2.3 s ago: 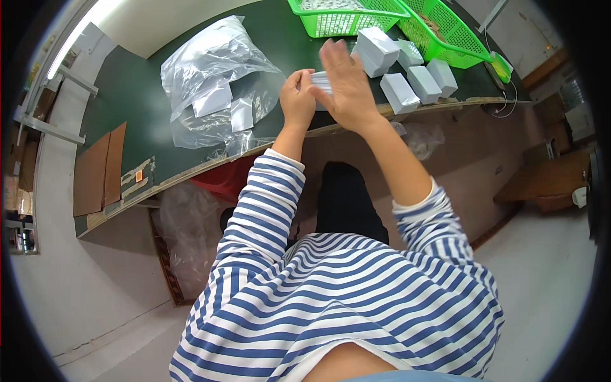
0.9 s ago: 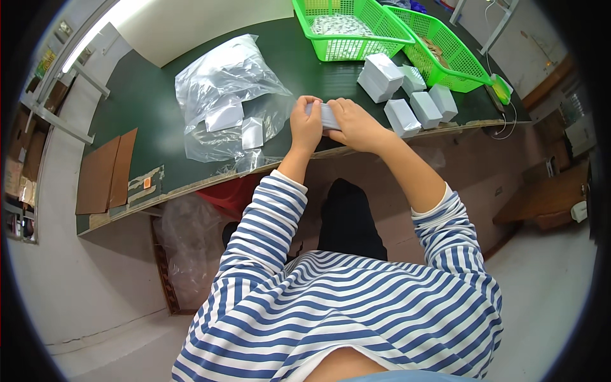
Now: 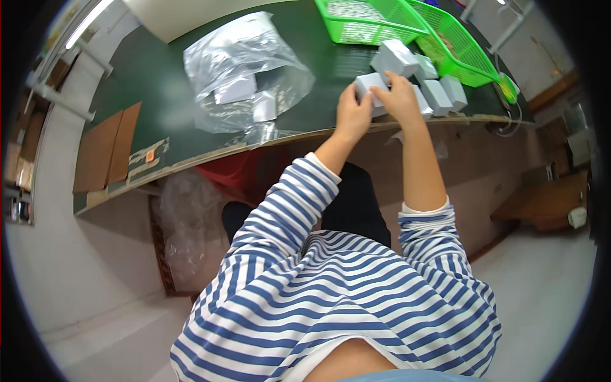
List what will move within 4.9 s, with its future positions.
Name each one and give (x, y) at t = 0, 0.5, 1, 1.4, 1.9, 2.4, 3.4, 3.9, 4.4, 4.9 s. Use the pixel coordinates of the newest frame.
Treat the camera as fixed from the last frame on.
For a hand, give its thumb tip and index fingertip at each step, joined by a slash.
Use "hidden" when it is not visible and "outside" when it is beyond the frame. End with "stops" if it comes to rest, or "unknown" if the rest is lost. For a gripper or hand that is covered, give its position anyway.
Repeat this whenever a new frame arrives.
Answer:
thin stack of white cards: (235, 89) (242, 91) (229, 102) (333, 106) (325, 112) (337, 95) hidden hidden hidden hidden
left hand: (369, 94)/(358, 84) (238, 110)/(230, 104) (231, 110)/(227, 103) (323, 112)/(325, 90) (326, 97)/(326, 98) (313, 88)/(316, 82) (342, 215)/(339, 210) (285, 165)/(282, 163) (248, 144)/(251, 127) (247, 138)/(246, 130)
right hand: (374, 86)/(388, 76) (234, 94)/(257, 77) (239, 102)/(237, 94) (338, 113)/(338, 94) (335, 122)/(330, 106) (361, 106)/(356, 91) (289, 240)/(259, 208) (266, 163)/(267, 156) (269, 107)/(277, 101) (277, 129)/(268, 101)

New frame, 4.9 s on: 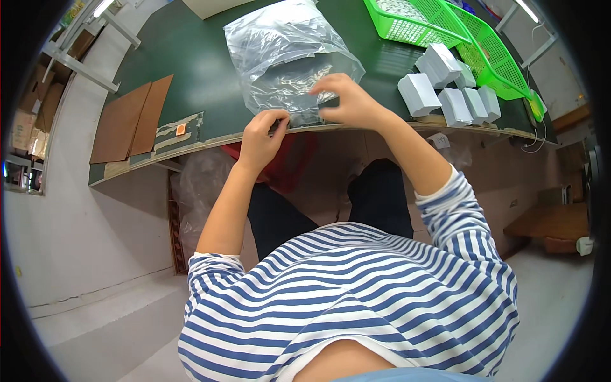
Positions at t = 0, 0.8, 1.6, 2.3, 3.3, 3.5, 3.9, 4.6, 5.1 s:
clear plastic bag of white papers: (289, 57) (282, 49) (272, 39) (276, 34) (277, 40) (284, 37) outside outside outside
green basket with small white pieces: (412, 19) (412, 19) (412, 19) (412, 19) (412, 19) (412, 19) (412, 19) outside outside
left hand: (285, 121)/(285, 113) (291, 86)/(290, 81) (268, 55)/(271, 74) (253, 10)/(242, 30) (240, 19)/(237, 39) (243, 25)/(256, 34) outside (359, 13)/(357, 7) (363, 6)/outside
right hand: (318, 115)/(310, 86) (306, 89)/(303, 85) (303, 54)/(309, 50) (293, 5)/(300, 10) (296, 17)/(322, 20) (295, 22)/(310, 35) outside (519, 73)/(512, 56) (515, 71)/(508, 56)

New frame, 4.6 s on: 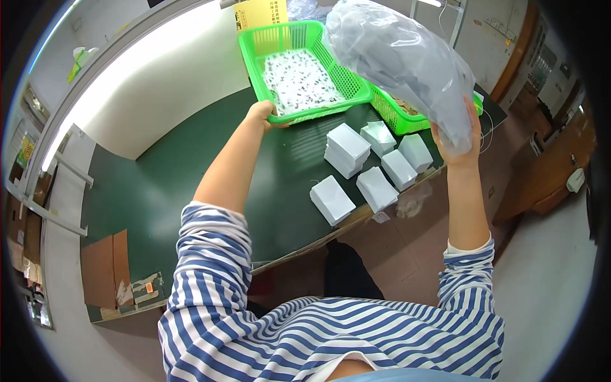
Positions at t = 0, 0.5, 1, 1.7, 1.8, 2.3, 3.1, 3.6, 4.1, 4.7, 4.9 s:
clear plastic bag of white papers: (406, 67) (398, 64) (378, 64) (284, 61) (281, 62) (279, 71) (298, 72) stops
green basket with small white pieces: (301, 74) (299, 58) (296, 61) (299, 93) (300, 90) (289, 89) (299, 90) (317, 83) (323, 94) stops
green basket with brown pieces: (403, 111) (403, 111) (403, 111) (403, 111) (403, 111) (403, 111) (405, 87) (428, 55) (321, 69) (324, 41) (324, 40)
left hand: (276, 113)/(272, 105) (277, 104)/(273, 87) (270, 108)/(267, 95) (276, 115)/(278, 115) (277, 116)/(279, 116) (277, 113)/(282, 116) (273, 109)/(267, 103) (300, 95)/(293, 97) (181, 253)/(193, 231) (235, 237)/(241, 223) (250, 239)/(254, 228)
right hand: (470, 106)/(458, 91) (463, 104)/(450, 91) (449, 99)/(436, 88) (329, 41)/(321, 47) (322, 40)/(315, 48) (303, 57)/(316, 54) (441, 99)/(438, 98) (496, 67)/(493, 72) (418, 31)/(415, 34) (369, 43)/(370, 43) (366, 48)/(378, 50)

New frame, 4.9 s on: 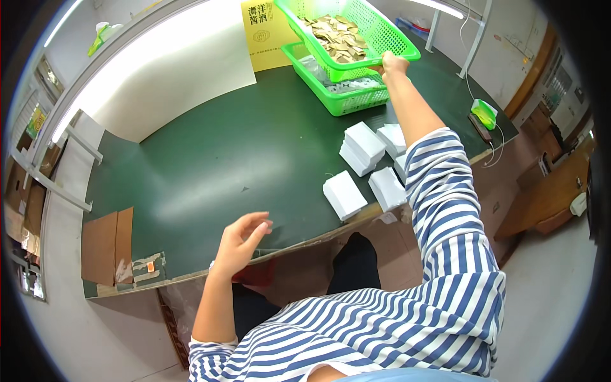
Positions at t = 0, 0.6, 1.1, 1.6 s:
green basket with small white pieces: (339, 88) (339, 88) (351, 90) (344, 87)
green basket with brown pieces: (344, 38) (332, 47) (332, 53) (332, 53)
left hand: (264, 226)/(267, 215) (255, 238)/(257, 232) (249, 236)/(252, 231) (244, 241)/(247, 236)
right hand: (383, 50)/(394, 52) (356, 44)/(357, 41) (364, 77)/(368, 81) (381, 87)/(384, 84)

